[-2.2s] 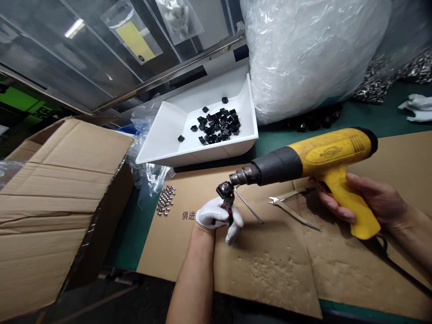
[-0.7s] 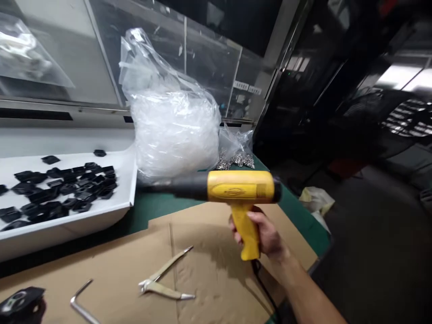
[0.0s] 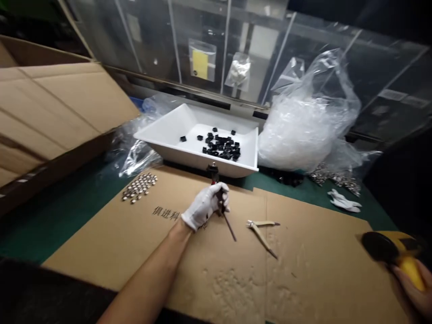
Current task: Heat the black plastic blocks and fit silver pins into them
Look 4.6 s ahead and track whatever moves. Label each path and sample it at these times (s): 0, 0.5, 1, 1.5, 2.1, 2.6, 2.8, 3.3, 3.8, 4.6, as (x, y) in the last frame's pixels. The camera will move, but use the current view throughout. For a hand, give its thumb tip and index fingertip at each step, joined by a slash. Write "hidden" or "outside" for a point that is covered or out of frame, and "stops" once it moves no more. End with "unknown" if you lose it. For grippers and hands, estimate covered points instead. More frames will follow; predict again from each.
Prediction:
yellow heat gun: (365, 221) (384, 242) (384, 242) (384, 242) (384, 242) (384, 242) (384, 242) (384, 242) hidden hidden
black and red pliers: (216, 187) (213, 186) (219, 195) (232, 207) (229, 261) (225, 272) (224, 273) (226, 273) (222, 299) outside
black plastic block: (213, 169) (216, 173) (229, 183) (246, 207) (245, 262) (239, 275) (239, 277) (241, 277) (238, 290) (227, 302)
silver hex key: (229, 226) (229, 226) (223, 228) (279, 239) (298, 257) (290, 267) (290, 269) (291, 273) (286, 282) (257, 293)
silver pin: hidden hidden (234, 181) (252, 207) (251, 261) (245, 275) (245, 277) (248, 277) (245, 289) (232, 297)
left hand: (225, 184)/(227, 191) (221, 187)/(220, 193) (225, 193)/(222, 202) (236, 207)/(236, 208) (242, 266)/(237, 268) (239, 275)/(233, 278) (238, 276)/(232, 277) (239, 277)/(232, 278) (240, 297)/(233, 312) (227, 318)/outside

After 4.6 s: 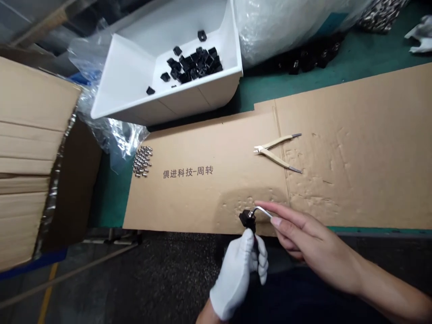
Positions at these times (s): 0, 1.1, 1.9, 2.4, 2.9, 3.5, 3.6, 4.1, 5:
black plastic block: (247, 219) (250, 221) (248, 220) (251, 221) (253, 222) (256, 222) (256, 222) (256, 219) (257, 217)
silver hex key: (266, 212) (262, 221) (264, 226) (264, 220) (267, 219) (267, 217) (267, 217) (268, 211) (269, 214)
silver pin: (251, 214) (255, 220) (253, 219) (256, 220) (259, 221) (260, 218) (261, 218) (259, 211) (260, 213)
left hand: (248, 229)/(266, 255) (253, 231)/(266, 258) (253, 233)/(265, 239) (254, 233)/(266, 256) (255, 231)/(267, 252) (263, 240)/(267, 251) (263, 241)/(268, 249) (264, 263)/(268, 250) (256, 259)/(258, 237)
right hand: (272, 216)/(257, 204) (268, 241)/(262, 213) (265, 247)/(262, 219) (273, 239)/(260, 211) (276, 237)/(262, 210) (274, 227)/(261, 211) (274, 228)/(261, 210) (273, 215)/(262, 207) (275, 219)/(262, 208)

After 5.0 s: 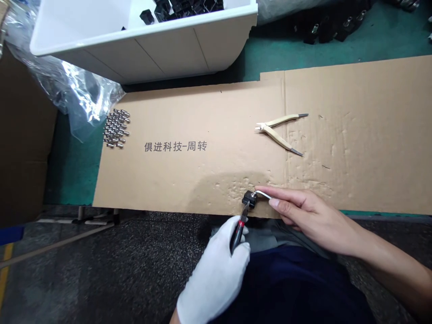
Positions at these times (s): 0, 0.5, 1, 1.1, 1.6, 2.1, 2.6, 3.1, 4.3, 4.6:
black and red pliers: (241, 225) (242, 223) (246, 224) (246, 224) (245, 222) (244, 222) (247, 226) (249, 215) (274, 193) (272, 178)
black plastic block: (250, 199) (250, 201) (254, 203) (254, 203) (258, 203) (257, 203) (257, 199) (252, 186) (309, 140) (309, 140)
silver hex key: (265, 195) (269, 195) (269, 200) (269, 199) (266, 194) (266, 194) (274, 197) (276, 201) (307, 177) (277, 155)
silver pin: (254, 194) (256, 197) (259, 200) (260, 200) (263, 200) (263, 199) (262, 195) hidden hidden hidden
left hand: (247, 239)/(249, 218) (253, 223)/(255, 225) (251, 221)/(254, 226) (251, 221)/(253, 229) (243, 222)/(244, 234) (246, 221)/(243, 235) (257, 224)/(260, 236) (305, 258)/(277, 226) (294, 194)/(280, 186) (291, 180)/(282, 184)
right hand: (272, 200)/(257, 190) (275, 207)/(262, 188) (279, 213)/(264, 192) (279, 213)/(264, 192) (285, 211)/(264, 188) (286, 211)/(264, 190) (286, 208)/(275, 210) (280, 218)/(265, 228) (304, 191)/(281, 199) (303, 202)/(295, 171)

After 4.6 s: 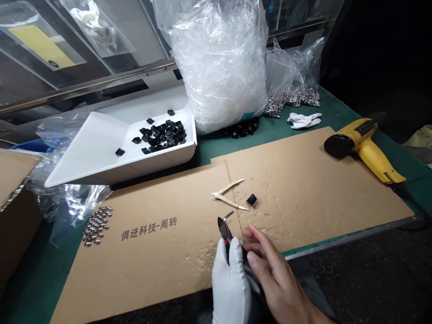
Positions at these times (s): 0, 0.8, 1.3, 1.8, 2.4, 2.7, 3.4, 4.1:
black and red pliers: (227, 241) (262, 235) (273, 224) (270, 194) (266, 194) (255, 192) (261, 236) (264, 244)
black plastic block: (252, 199) (252, 199) (252, 199) (252, 199) (262, 198) (242, 191) (249, 222) (247, 234)
silver hex key: (227, 221) (245, 236) (261, 218) (244, 218) (238, 221) (223, 224) (229, 237) (228, 247)
silver pin: hidden hidden hidden hidden hidden hidden (240, 226) (238, 237)
left hand: (237, 240)/(239, 243) (254, 237)/(257, 223) (260, 236)/(268, 245) (243, 229)/(248, 232) (237, 231)/(246, 233) (222, 236)/(230, 223) (227, 250)/(239, 245) (227, 257)/(238, 270)
right hand: (249, 258)/(244, 229) (285, 268)/(262, 227) (293, 247)/(269, 227) (293, 195)/(266, 185) (275, 193)/(275, 193) (266, 201)/(268, 204) (277, 264)/(263, 258) (276, 265)/(263, 259)

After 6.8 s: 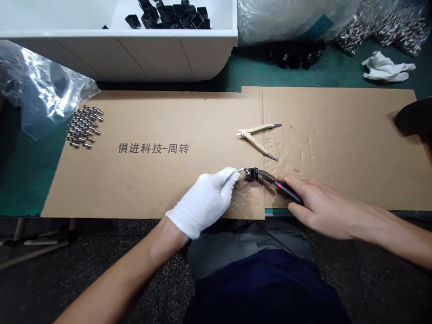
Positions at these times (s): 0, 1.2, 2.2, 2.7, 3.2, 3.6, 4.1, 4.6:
black and red pliers: (278, 184) (265, 184) (273, 167) outside (266, 130) (272, 168) (264, 162) (255, 167)
black plastic block: (252, 174) (244, 163) (256, 148) outside hidden hidden hidden hidden
silver hex key: (239, 172) (230, 163) (227, 159) (211, 163) (220, 164) (231, 165) (230, 165) (227, 166)
silver pin: (246, 171) (238, 159) (236, 155) (220, 158) (228, 157) (236, 160) (234, 159) (230, 160)
left hand: (236, 178)/(242, 180) (227, 171)/(235, 176) (226, 164)/(231, 179) (203, 163)/(214, 181) (220, 165)/(226, 178) (229, 173)/(229, 164) (228, 174)/(226, 162) (225, 171)/(224, 161)
right hand: (290, 203)/(287, 199) (280, 226)/(265, 212) (278, 206)/(267, 192) (238, 0)/outside (275, 147)/(266, 148) (284, 185)/(274, 173) (269, 180)/(256, 155) (267, 181)/(259, 156)

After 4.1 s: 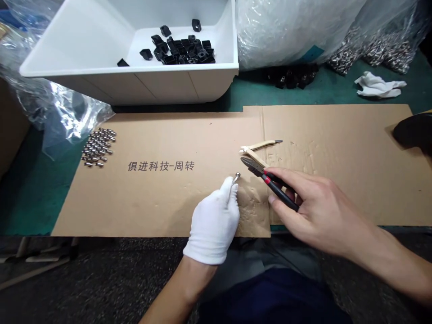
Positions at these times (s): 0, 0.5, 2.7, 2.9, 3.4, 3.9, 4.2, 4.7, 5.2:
black and red pliers: (267, 180) (259, 184) (251, 204) (255, 201) (238, 201) (237, 228) stops
silver hex key: (234, 181) (230, 182) (204, 188) stops
cream-handled cutters: (257, 151) (257, 151) (257, 151) (257, 151) (257, 151) (263, 157) (263, 196) (248, 204) (249, 203)
silver pin: (238, 176) (234, 176) (244, 172) (252, 167) (235, 171) (233, 201) (233, 203) stops
left hand: (233, 190)/(230, 179) (230, 188)/(229, 178) (242, 206)/(271, 206) (248, 203)/(271, 198) (226, 197)/(259, 217) (231, 223)/(253, 243) (230, 225)/(251, 247) (232, 224)/(248, 249) (233, 225)/(247, 250)
right hand: (273, 198)/(260, 173) (271, 198)/(262, 173) (260, 217)/(233, 220) (263, 218)/(234, 218) (261, 183)/(248, 173) (264, 168)/(260, 155) (265, 202)/(263, 200) (240, 214)/(252, 212) (241, 210)/(253, 213)

